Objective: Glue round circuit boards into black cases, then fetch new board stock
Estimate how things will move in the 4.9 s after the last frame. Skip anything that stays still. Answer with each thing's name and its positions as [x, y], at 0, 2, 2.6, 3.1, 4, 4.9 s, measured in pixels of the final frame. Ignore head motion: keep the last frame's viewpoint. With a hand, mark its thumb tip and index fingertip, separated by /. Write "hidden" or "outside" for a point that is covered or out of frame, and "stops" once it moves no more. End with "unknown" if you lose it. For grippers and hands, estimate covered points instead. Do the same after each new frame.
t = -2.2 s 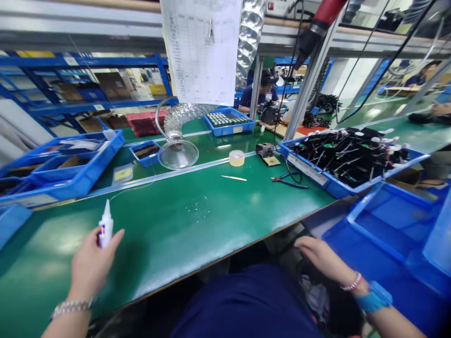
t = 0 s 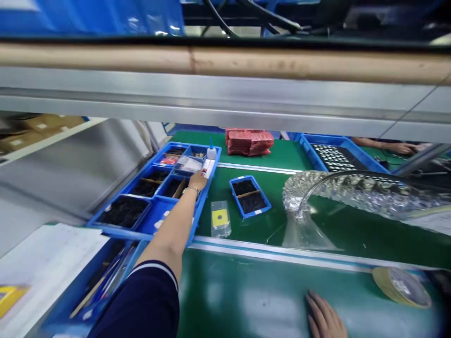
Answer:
tape roll with foil center: [402, 286] [402, 286] [402, 286] [402, 286] [381, 315] outside

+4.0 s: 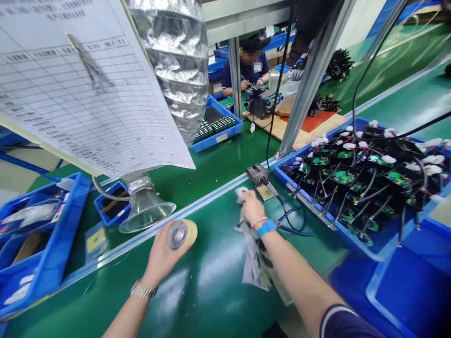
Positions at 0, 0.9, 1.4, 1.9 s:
camouflage cloth: [256, 249] [278, 262] [247, 257] [243, 249]
tape roll with foil center: [181, 235] [149, 323] [146, 320] [143, 316]
left hand: [188, 240]/[177, 221] [154, 335]/[140, 302] unknown
right hand: [243, 208]/[236, 200] [239, 213]/[236, 211] [234, 210]/[230, 203] [210, 218]/[202, 213]

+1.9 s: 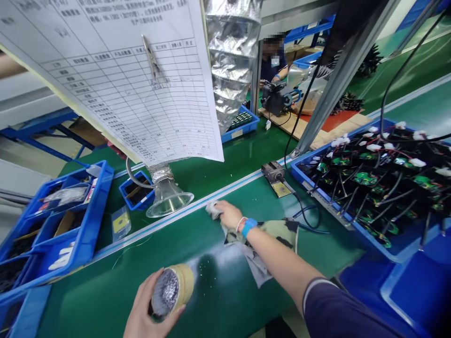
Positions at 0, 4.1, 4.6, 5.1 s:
camouflage cloth: [259, 240] [106, 304] [149, 306] [187, 286]
small blue tool tray: [23, 315] [23, 315] [23, 315] outside
right hand: [227, 210]/[220, 204] outside outside [164, 299]/[146, 305]

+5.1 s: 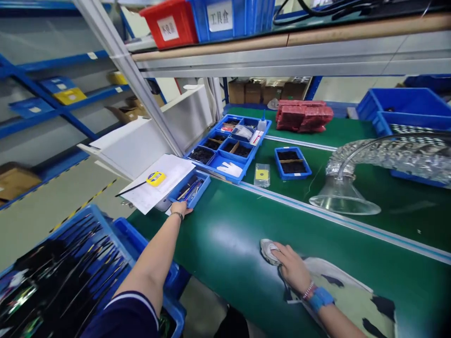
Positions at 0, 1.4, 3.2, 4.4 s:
camouflage cloth: [331, 286] [229, 231] [218, 237] outside
small blue tool tray: [190, 190] [297, 225] stops
small stack of white labels: hidden [179, 212] outside [184, 207]
left hand: [189, 199]/[187, 201] [181, 224]/[182, 203] outside [237, 214]/[232, 212]
right hand: [287, 265]/[269, 251] [218, 194]/[217, 190] [177, 253]/[168, 260] outside/[356, 334]

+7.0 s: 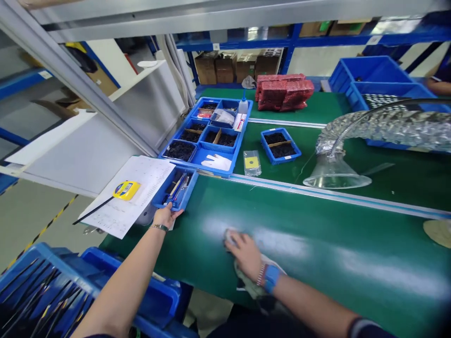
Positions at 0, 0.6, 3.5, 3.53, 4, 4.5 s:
camouflage cloth: [255, 280] [318, 277] hidden hidden hidden hidden
right hand: [239, 252]/[226, 241] [318, 222]/[314, 208] unknown

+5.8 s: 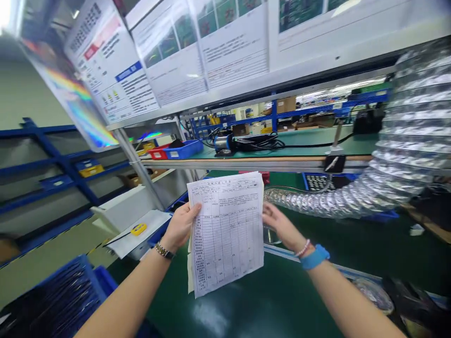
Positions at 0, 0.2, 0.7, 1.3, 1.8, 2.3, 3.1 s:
printed paper forms: [226, 231] [220, 255] [198, 285] outside outside [148, 317] outside
left hand: [203, 204]/[208, 201] [182, 222]/[188, 217] [109, 283]/[124, 271] outside outside outside unknown
right hand: [266, 211]/[263, 202] [241, 242]/[234, 238] [185, 272]/[186, 265] outside outside outside [47, 335]/[60, 328]

